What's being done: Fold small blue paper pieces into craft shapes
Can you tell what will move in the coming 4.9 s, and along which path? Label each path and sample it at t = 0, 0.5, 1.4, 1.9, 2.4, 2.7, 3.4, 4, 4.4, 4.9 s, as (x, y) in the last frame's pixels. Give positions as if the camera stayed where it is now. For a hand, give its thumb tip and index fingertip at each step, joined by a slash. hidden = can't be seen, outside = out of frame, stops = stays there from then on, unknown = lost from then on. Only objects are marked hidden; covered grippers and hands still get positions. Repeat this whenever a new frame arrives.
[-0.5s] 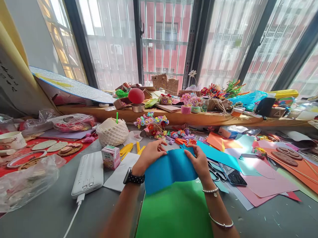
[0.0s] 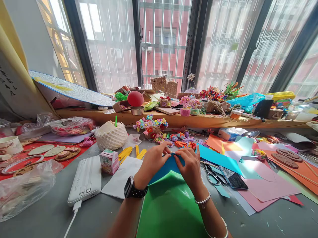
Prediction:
blue folded paper sheet: (170, 165) (174, 163) (180, 157) (169, 170) (169, 177) (169, 178) (169, 175) (169, 173) (170, 162) (171, 172)
left hand: (170, 155)/(173, 144) (172, 154)/(173, 142) (178, 154)/(177, 149) (167, 155)/(168, 149) (166, 166)/(157, 169) (166, 166)/(155, 169) (165, 163)/(158, 169) (168, 157)/(167, 154) (167, 156)/(165, 155) (174, 158)/(179, 154)
right hand: (176, 155)/(174, 156) (178, 154)/(176, 155) (184, 152)/(181, 154) (187, 155)/(185, 153) (182, 158)/(181, 159) (181, 159)/(182, 162) (183, 157)/(183, 158) (176, 159)/(174, 163) (177, 157)/(175, 160) (175, 160)/(173, 163)

